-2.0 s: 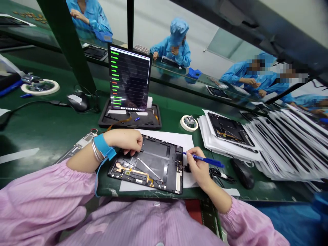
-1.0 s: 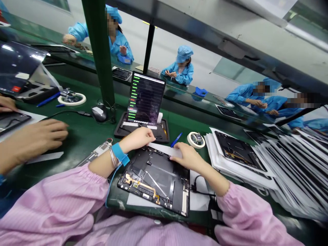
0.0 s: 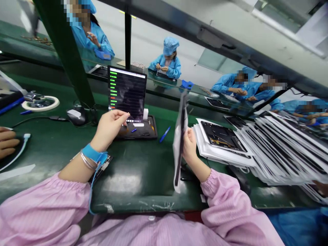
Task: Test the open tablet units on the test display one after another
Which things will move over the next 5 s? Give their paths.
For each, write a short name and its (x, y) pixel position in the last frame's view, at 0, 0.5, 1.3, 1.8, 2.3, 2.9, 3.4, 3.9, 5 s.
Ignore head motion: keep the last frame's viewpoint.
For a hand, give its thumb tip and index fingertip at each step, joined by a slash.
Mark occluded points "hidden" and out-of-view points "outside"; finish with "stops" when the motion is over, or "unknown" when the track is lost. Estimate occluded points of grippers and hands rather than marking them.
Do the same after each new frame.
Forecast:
open tablet unit on white sheet: (180, 140) (168, 122) (156, 105) stops
open tablet unit on white sheet: (222, 136) (222, 136) (222, 136) (234, 141) (229, 141) (233, 161) (153, 170) (151, 175) (151, 175)
orange flex cable: (125, 123) (130, 130) (120, 150) (120, 150) (120, 150) (127, 144) (133, 139) hidden hidden
left hand: (130, 115)/(128, 119) (141, 126)/(139, 130) (205, 143)/(205, 148) (218, 131)/(214, 138) (221, 136)/(220, 135) (200, 141)/(195, 145) (138, 144)/(139, 142) (135, 154)/(137, 156) (133, 162)/(137, 164)

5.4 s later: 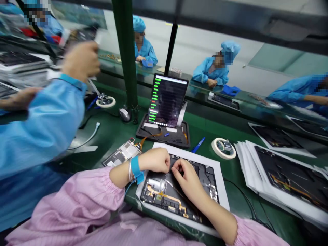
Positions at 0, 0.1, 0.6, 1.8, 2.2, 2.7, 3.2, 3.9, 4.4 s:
black USB test cable: hidden hidden hidden (233, 211) (233, 212) (236, 214) (231, 209) (228, 205) (228, 205)
left hand: (167, 170)/(167, 171) (170, 167)/(171, 164) (177, 127)/(176, 120) (204, 170)/(194, 168) (207, 170)/(196, 169) (207, 171)/(195, 170) (207, 171)/(196, 170) (193, 134)/(188, 137) (149, 121)/(149, 118)
right hand: (174, 168)/(174, 170) (174, 167)/(174, 169) (173, 170)/(173, 170) (233, 209)/(226, 206) (231, 212)/(225, 208) (239, 217)/(231, 206) (236, 214)/(224, 202) (228, 212)/(224, 203) (228, 214)/(224, 203)

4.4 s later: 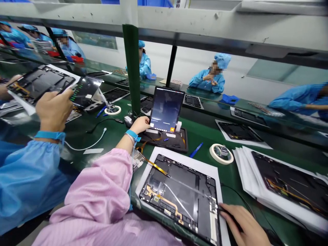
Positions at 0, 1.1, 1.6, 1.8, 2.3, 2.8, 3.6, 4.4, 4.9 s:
black USB test cable: (224, 210) (225, 212) (227, 213) (227, 214) (229, 215) (228, 212) (231, 211) (230, 226) (230, 226)
thin black plug cable: (232, 190) (232, 190) (232, 190) (232, 190) (232, 190) (232, 190) (233, 209) (225, 216) (225, 216)
left hand: (150, 127)/(150, 125) (154, 128)/(151, 123) (155, 113)/(152, 118) (157, 117)/(157, 111) (169, 122)/(168, 110) (202, 163)/(197, 162) (202, 172)/(192, 174) (202, 172)/(193, 174) (203, 172)/(195, 172)

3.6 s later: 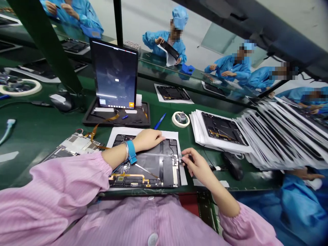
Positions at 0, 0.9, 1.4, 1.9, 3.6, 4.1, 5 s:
black USB test cable: (186, 161) (181, 172) stops
thin black plug cable: (189, 156) (183, 164) (183, 164) (183, 164) (183, 164) (183, 164) (181, 153)
right hand: (184, 157)/(183, 155) (229, 157)/(229, 148) unknown

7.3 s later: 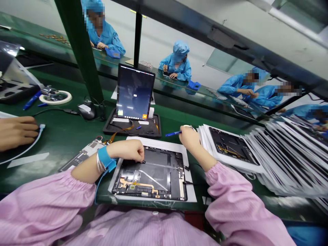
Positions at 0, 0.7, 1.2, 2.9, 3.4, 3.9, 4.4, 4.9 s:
open tablet unit on white sheet: (152, 173) (152, 173) (155, 169) (159, 103) stops
open tablet unit on white sheet: (233, 146) (233, 146) (233, 146) (233, 146) (237, 146) (230, 148) (165, 159) (156, 164)
blue pen: (174, 133) (165, 128) stops
orange flex cable: (139, 161) (139, 142) hidden (138, 152) stops
left hand: (141, 161)/(141, 164) (141, 141)/(140, 143) (137, 127)/(135, 129) (228, 143)/(226, 150) (229, 145)/(231, 144) (217, 157)/(216, 149) (133, 131)/(133, 132) (142, 145)/(144, 147)
right hand: (183, 134)/(181, 133) (166, 135)/(171, 135) (167, 144)/(169, 146) (238, 148)/(234, 148) (220, 156)/(220, 152) (260, 161)/(240, 152) (197, 165)/(192, 157) (149, 155)/(147, 153)

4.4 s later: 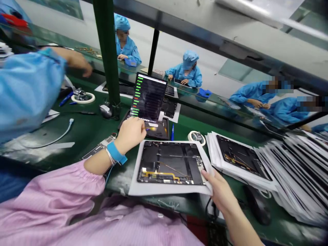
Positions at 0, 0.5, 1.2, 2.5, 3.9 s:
open tablet unit on white sheet: (171, 163) (162, 167) stops
left hand: (144, 132)/(143, 133) (151, 146)/(152, 147) (148, 152)/(151, 154) (160, 126)/(161, 117) (178, 154)/(174, 150)
right hand: (203, 170)/(199, 163) (156, 155)/(154, 153) (153, 154)/(154, 155) (168, 141)/(166, 141) (198, 176)/(193, 174)

